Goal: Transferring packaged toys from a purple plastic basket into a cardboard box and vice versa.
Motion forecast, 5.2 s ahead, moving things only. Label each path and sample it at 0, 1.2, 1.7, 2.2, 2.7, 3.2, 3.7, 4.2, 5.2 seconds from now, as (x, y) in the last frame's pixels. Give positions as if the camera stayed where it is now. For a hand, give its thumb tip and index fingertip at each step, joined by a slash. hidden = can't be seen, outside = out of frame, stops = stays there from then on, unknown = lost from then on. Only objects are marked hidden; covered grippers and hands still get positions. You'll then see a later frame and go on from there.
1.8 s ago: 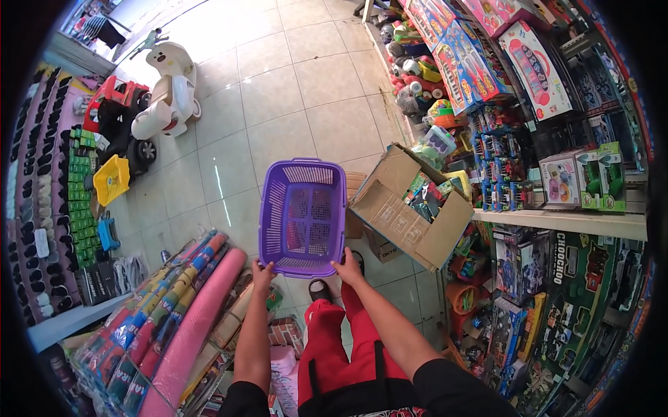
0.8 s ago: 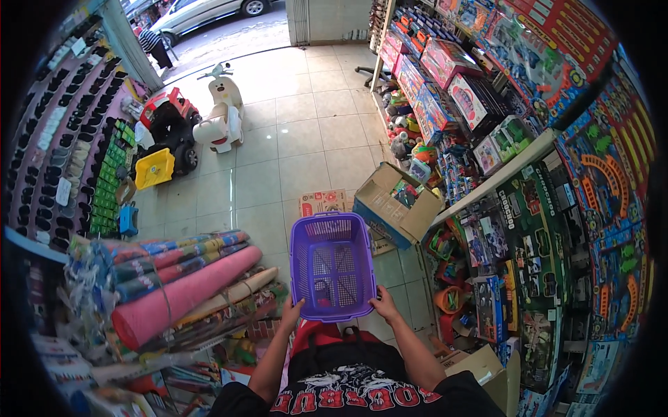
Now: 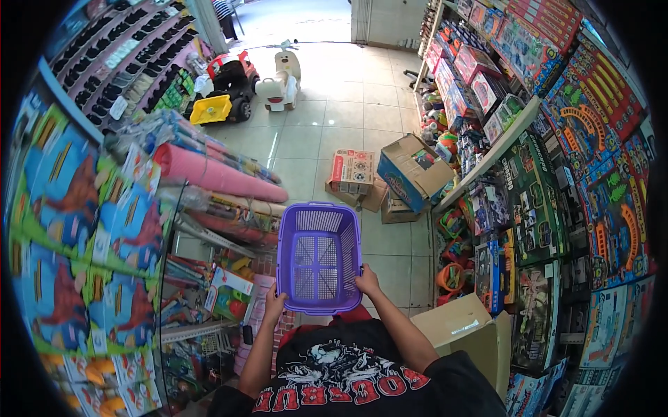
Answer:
purple plastic basket: (319, 257) (321, 380) outside outside outside outside outside stops
large empty cardboard box: (464, 342) (464, 342) (464, 342) (464, 342) (464, 342) (464, 342) (464, 342) (464, 342) (440, 343)
left hand: (286, 296)/(285, 282) (288, 405)/(287, 393) outside outside outside outside outside outside (422, 415)/(404, 388)
right hand: (358, 276)/(362, 264) (356, 399)/(367, 385) outside outside outside outside outside outside outside/(454, 414)

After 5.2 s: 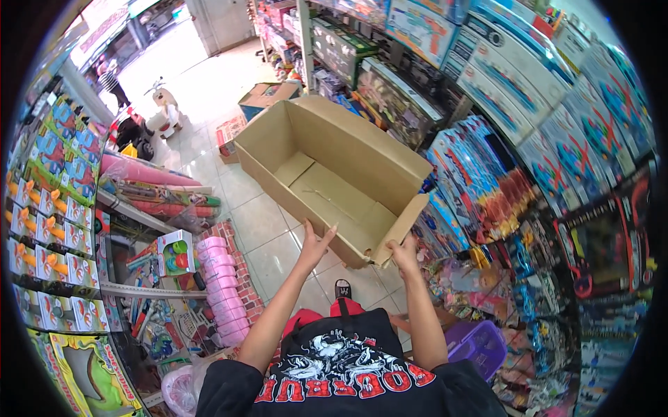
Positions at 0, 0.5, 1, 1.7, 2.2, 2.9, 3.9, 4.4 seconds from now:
large empty cardboard box: (332, 180) (255, 167) (222, 159) (207, 135) (217, 121) stops
left hand: (335, 229)/(308, 221) (251, 219)/(237, 204) (196, 196)/(192, 184) (185, 154)/(182, 146) (197, 135)/(193, 131) (226, 119)/(223, 116) (253, 115)/(251, 120) (246, 106)/(243, 110)
right hand: (390, 243)/(394, 228) (299, 206)/(313, 186) (258, 154)/(274, 138) (230, 128)/(236, 129) (239, 123)/(241, 124) (270, 108)/(274, 106) (298, 94)/(300, 96) (298, 115)/(299, 115)

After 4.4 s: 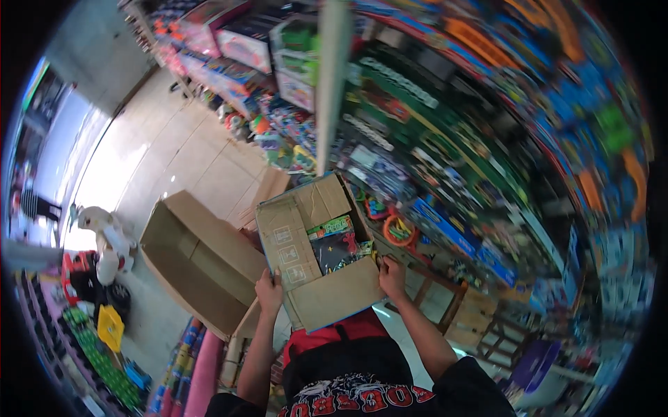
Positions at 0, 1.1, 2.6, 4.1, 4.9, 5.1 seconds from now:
blue-sided cardboard box of toys: (318, 251) (485, 329) (475, 335) (484, 331) stops
red toy frog in a bag: (335, 246) (497, 336) (494, 344) (500, 352) (505, 393) (506, 402)
left hand: (277, 271)/(273, 276) (458, 344)/(465, 325) (428, 348)/(411, 340) (477, 365)/(477, 350) (499, 388)/(492, 383) (514, 385)/(511, 380)
right hand: (382, 264)/(384, 265) (492, 357)/(492, 354) (460, 365)/(465, 353) (490, 375)/(498, 364) (509, 399)/(510, 392) (509, 406)/(510, 399)

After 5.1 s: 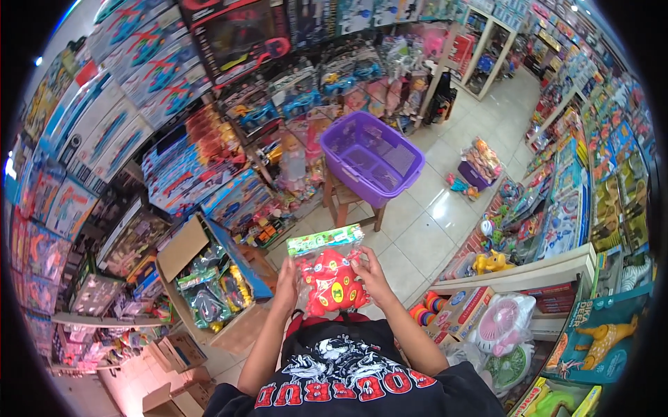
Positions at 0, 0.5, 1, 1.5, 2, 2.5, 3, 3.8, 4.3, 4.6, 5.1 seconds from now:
red toy frog in a bag: (330, 273) (350, 242) (360, 178) (368, 171) (372, 195) (374, 193) (379, 176) stops
left hand: (289, 260)/(297, 254) (330, 212)/(337, 215) (350, 170)/(350, 169) (365, 162)/(356, 163) (364, 201)/(358, 191) (364, 193)/(360, 181) (336, 187)/(333, 183) (299, 280)/(296, 284) (290, 328)/(286, 329) (297, 324)/(297, 323) (224, 327)/(229, 323)
right hand: (354, 262)/(355, 249) (384, 224)/(381, 223) (392, 177)/(395, 182) (381, 176)/(387, 181) (372, 199)/(393, 202) (375, 200)/(389, 205) (419, 191)/(417, 189) (388, 318)/(388, 323) (377, 322)/(379, 324) (369, 307)/(370, 309) (262, 289)/(260, 285)

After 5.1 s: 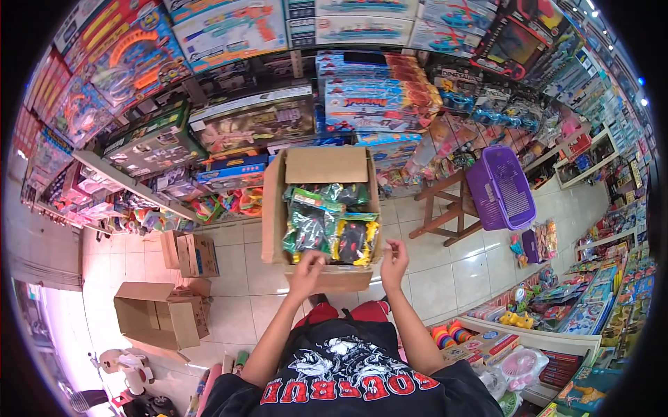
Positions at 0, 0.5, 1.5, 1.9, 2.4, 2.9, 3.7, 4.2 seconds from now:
green toy frog in a bag: (310, 226) (315, 230) (356, 247) (391, 261) (460, 280) (474, 274) (491, 207) (494, 185)
left hand: (328, 265)/(332, 263) (298, 254)/(295, 239) (320, 261)/(313, 245) (377, 272)/(370, 253) (450, 277)/(446, 266) (473, 256)/(471, 238) (490, 195)/(484, 181) (499, 176)/(494, 162)
right hand: (388, 246)/(387, 241) (315, 250)/(329, 234) (373, 258)/(368, 252) (409, 275)/(405, 267) (481, 280)/(479, 275) (492, 269)/(489, 268) (510, 213)/(507, 216) (501, 199)/(502, 202)

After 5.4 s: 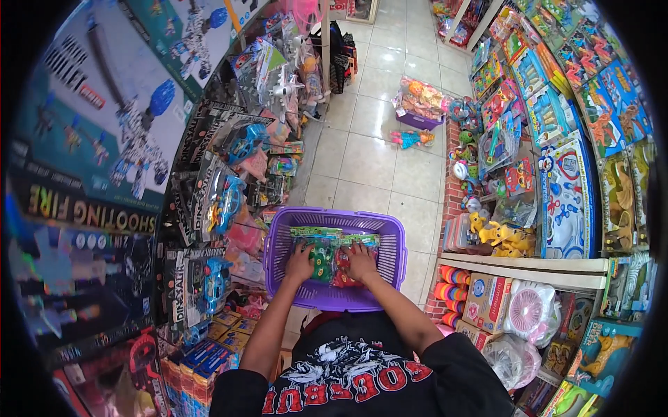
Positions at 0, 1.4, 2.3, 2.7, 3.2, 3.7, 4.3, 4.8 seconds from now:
left hand: (311, 263)/(313, 245) (334, 350)/(334, 350) (373, 395)/(372, 389) outside outside outside outside outside
right hand: (345, 269)/(346, 246) (419, 338)/(420, 340) (401, 344)/(403, 340) (329, 407)/(327, 405) outside/(309, 416) outside outside outside

